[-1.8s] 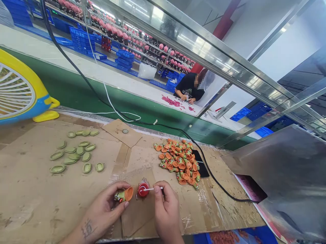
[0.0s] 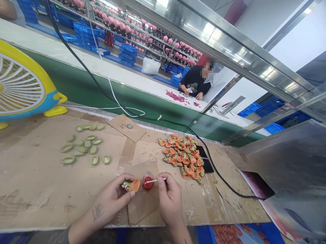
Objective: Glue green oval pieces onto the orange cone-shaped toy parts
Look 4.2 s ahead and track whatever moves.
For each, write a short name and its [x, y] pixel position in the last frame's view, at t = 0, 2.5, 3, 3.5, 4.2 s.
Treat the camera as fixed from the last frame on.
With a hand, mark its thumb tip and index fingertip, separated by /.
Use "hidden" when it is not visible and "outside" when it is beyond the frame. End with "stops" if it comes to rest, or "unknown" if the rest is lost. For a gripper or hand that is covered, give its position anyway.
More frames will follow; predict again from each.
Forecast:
orange cone toy with green face: [133, 186] hidden hidden [93, 184] [101, 183]
green oval piece: [106, 160] [106, 160] [106, 160] [106, 160] [150, 183]

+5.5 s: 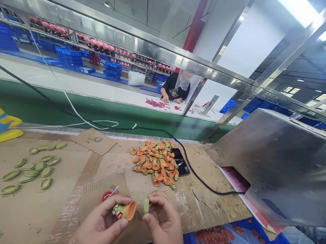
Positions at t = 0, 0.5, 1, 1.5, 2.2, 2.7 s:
orange cone toy with green face: [126, 211] [126, 218] [124, 225] [124, 230] [121, 226] [86, 230]
green oval piece: [147, 205] [135, 215] [134, 219] [135, 224] [131, 221] [79, 233]
left hand: [131, 218]/[132, 205] [127, 226]/[130, 208] [128, 237]/[128, 217] [133, 242]/[132, 220] [128, 238]/[128, 218] [85, 222]/[100, 219]
right hand: [144, 216]/[149, 201] [135, 232]/[136, 211] [131, 236]/[135, 217] [131, 235]/[135, 222] [130, 236]/[132, 219] [153, 204]/[153, 194]

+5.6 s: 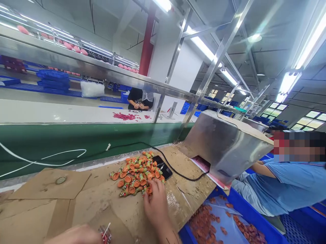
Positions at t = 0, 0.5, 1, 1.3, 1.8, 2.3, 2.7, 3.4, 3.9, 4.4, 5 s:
thin white glue stick: [106, 230] [106, 230] [106, 230] [109, 234] [105, 238] [108, 236] outside outside [105, 240] [106, 241] outside
orange cone toy with green face: hidden [147, 181] outside outside outside outside outside outside outside outside outside
right hand: [149, 194]/[147, 183] [148, 184]/[147, 178] outside [116, 232]/[113, 222] [105, 238]/[99, 243] [112, 231]/[107, 241] outside [97, 242]/outside [110, 230]/[107, 241] [110, 235]/outside [96, 241]/outside

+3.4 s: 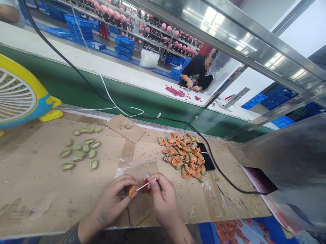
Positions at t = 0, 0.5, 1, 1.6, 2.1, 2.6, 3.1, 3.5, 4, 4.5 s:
thin white glue stick: [145, 185] [153, 180] [154, 182] [145, 183] [152, 177] [151, 180] [153, 180] [143, 179] [143, 176] [152, 182]
orange cone toy with green face: [132, 192] [134, 187] [135, 183] [136, 184] [135, 181] [131, 178] [130, 180] [131, 181] [130, 182] [128, 180]
left hand: [134, 189]/[138, 187] [134, 187]/[141, 181] [132, 186]/[136, 175] [133, 188]/[138, 176] [132, 182]/[136, 174] [132, 181]/[131, 169] [132, 184]/[132, 176] [132, 185]/[132, 177] [132, 185]/[133, 176] [128, 180]/[130, 175]
right hand: [152, 179]/[147, 186] [158, 176]/[154, 181] [158, 180]/[154, 185] [151, 178]/[146, 185] [159, 174]/[154, 180] [154, 179]/[150, 182] [161, 177]/[155, 184] [148, 175]/[144, 182] [150, 174]/[144, 181] [156, 180]/[151, 184]

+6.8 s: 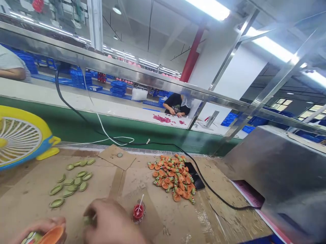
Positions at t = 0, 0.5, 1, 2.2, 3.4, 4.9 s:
orange cone toy with green face: hidden hidden [180, 212] [148, 217] [163, 215] [167, 198]
green oval piece: [88, 220] [197, 215] [202, 214] [157, 215] hidden [168, 196]
right hand: [91, 233]/[85, 219] [193, 219]/[192, 208] [203, 228]/[195, 207] [152, 224]/[156, 209] [170, 222]/[165, 215] [181, 213]/[176, 212]

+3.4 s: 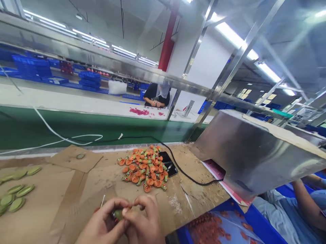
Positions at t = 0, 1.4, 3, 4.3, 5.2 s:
orange cone toy with green face: [119, 215] [120, 197] [130, 211] [137, 196] [136, 190]
green oval piece: hidden [116, 197] [131, 217] [140, 198] [142, 190]
left hand: [130, 215]/[128, 208] [119, 187]/[122, 189] [126, 209]/[126, 200] [138, 197]/[137, 191] [135, 191]/[135, 184]
right hand: [129, 220]/[121, 215] [152, 204]/[147, 204] [133, 226]/[130, 196] [144, 199]/[139, 191] [143, 194]/[142, 188]

